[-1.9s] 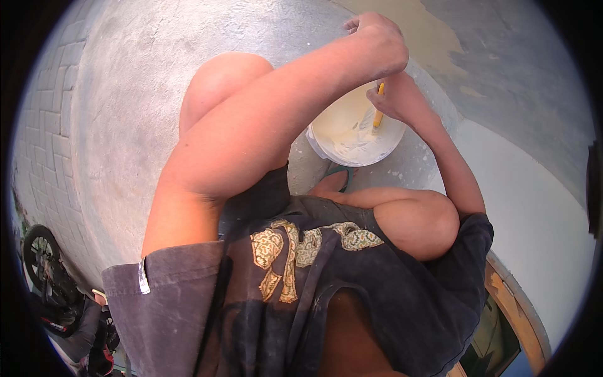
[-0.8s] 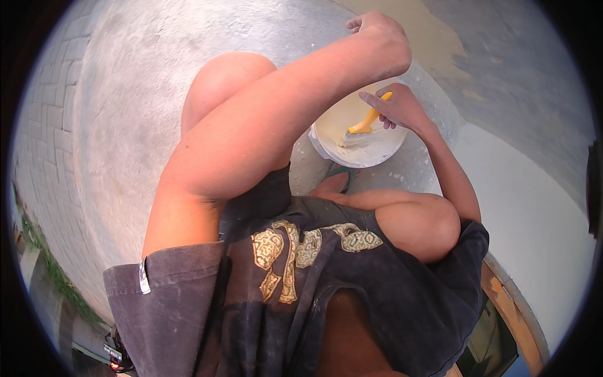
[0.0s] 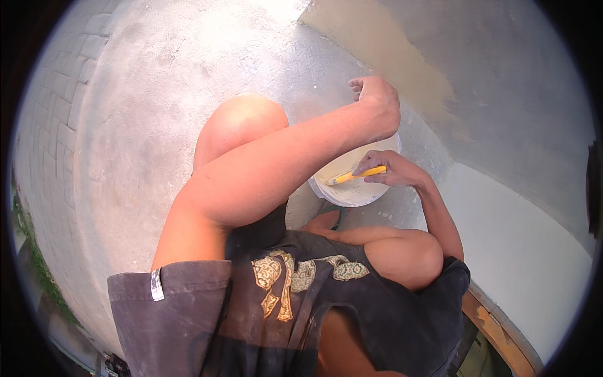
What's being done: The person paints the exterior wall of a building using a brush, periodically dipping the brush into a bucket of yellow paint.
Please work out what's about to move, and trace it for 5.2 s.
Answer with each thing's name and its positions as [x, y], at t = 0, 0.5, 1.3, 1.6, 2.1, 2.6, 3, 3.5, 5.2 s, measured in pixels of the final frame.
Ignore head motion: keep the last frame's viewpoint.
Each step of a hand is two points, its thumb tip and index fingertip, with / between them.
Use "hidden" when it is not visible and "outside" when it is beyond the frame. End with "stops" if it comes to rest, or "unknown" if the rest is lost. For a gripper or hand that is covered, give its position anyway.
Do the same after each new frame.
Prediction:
yellow-handled paintbrush: [354, 175] [410, 143] [334, 41] [334, 32] [332, 33] [320, 22] [313, 25] [351, 9] [419, 43]
left hand: [369, 121]/[371, 106] [370, 114]/[370, 99] [461, 136]/[458, 130] [457, 129]/[455, 122] [454, 126]/[449, 121] [455, 127]/[453, 121] [457, 130]/[454, 124] [454, 133]/[451, 127] [441, 139]/[435, 132]
right hand: [368, 184]/[358, 175] [424, 142]/[423, 139] [340, 54]/[336, 46] [343, 45]/[338, 37] [336, 45]/[333, 38] [328, 34]/[322, 26] [317, 36]/[312, 28] [355, 29]/[348, 12] [411, 60]/[411, 50]

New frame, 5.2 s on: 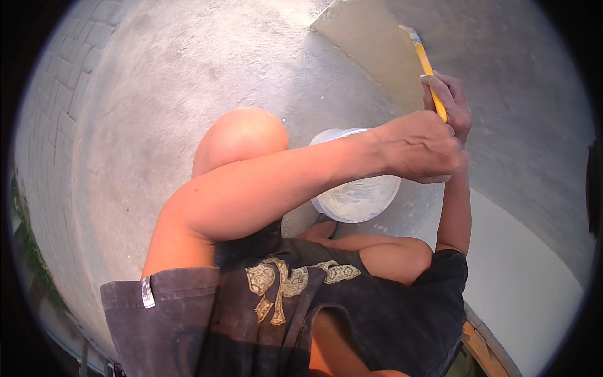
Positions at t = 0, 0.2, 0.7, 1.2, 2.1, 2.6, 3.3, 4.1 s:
yellow-handled paintbrush: [426, 68] [374, 81] [371, 80] [383, 71] [364, 70] [410, 64] [488, 88] [431, 86]
left hand: [439, 162]/[434, 155] [441, 170]/[438, 164] [440, 173]/[437, 167] [446, 171]/[444, 165] [442, 171]/[437, 163] [441, 169]/[438, 166] [444, 175]/[440, 168] [436, 172]/[435, 164]
right hand: [416, 84]/[418, 74] [382, 91]/[381, 84] [375, 88]/[374, 81] [384, 83]/[383, 76] [370, 79]/[369, 72] [409, 80]/[410, 71] [494, 106]/[499, 101] [439, 99]/[439, 90]

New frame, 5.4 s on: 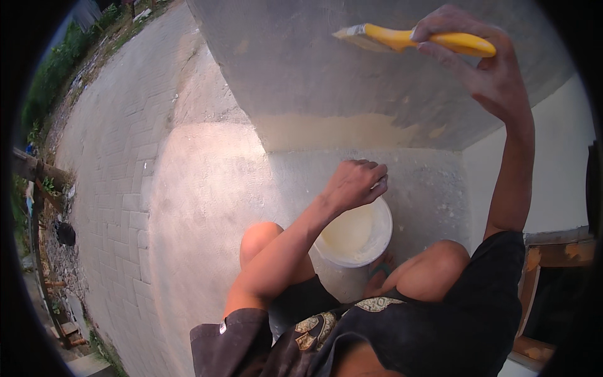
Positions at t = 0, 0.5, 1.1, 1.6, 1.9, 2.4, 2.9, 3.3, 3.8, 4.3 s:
yellow-handled paintbrush: [405, 40] [434, 1] outside [313, 105] [296, 35] [318, 15] [375, 102] [402, 164] [342, 223] [341, 224]
left hand: [381, 179]/[376, 178] [387, 178]/[381, 177] [383, 181]/[377, 178] [388, 179]/[381, 177] [385, 180]/[378, 179] [377, 175]/[370, 174] [377, 174]/[373, 173] [326, 178]/[322, 177] [309, 203]/[309, 194] [309, 188]/[310, 187]
right hand: [428, 46]/[423, 34] outside outside [313, 117]/[309, 111] [293, 38]/[293, 31] [317, 23]/[315, 16] unknown

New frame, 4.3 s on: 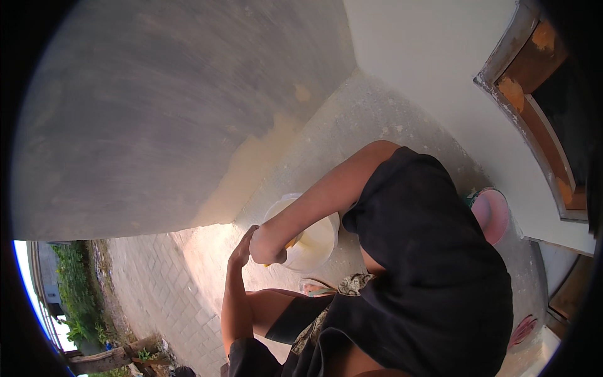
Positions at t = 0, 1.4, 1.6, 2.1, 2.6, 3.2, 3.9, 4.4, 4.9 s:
yellow-handled paintbrush: [287, 247] [243, 232] [258, 210] [331, 243] hidden hidden outside hidden hidden
white paint bucket: [303, 236] [290, 219] [289, 227] [276, 257] [273, 356] outside outside hidden hidden
left hand: [259, 236]/[265, 231] [260, 249]/[263, 243] [265, 258]/[271, 252] [234, 298]/[239, 282] [167, 346]/[189, 302] outside outside unknown
right hand: [284, 251]/[279, 249] [256, 227]/[258, 225] [254, 214]/[260, 206] [312, 239]/[337, 235] unknown

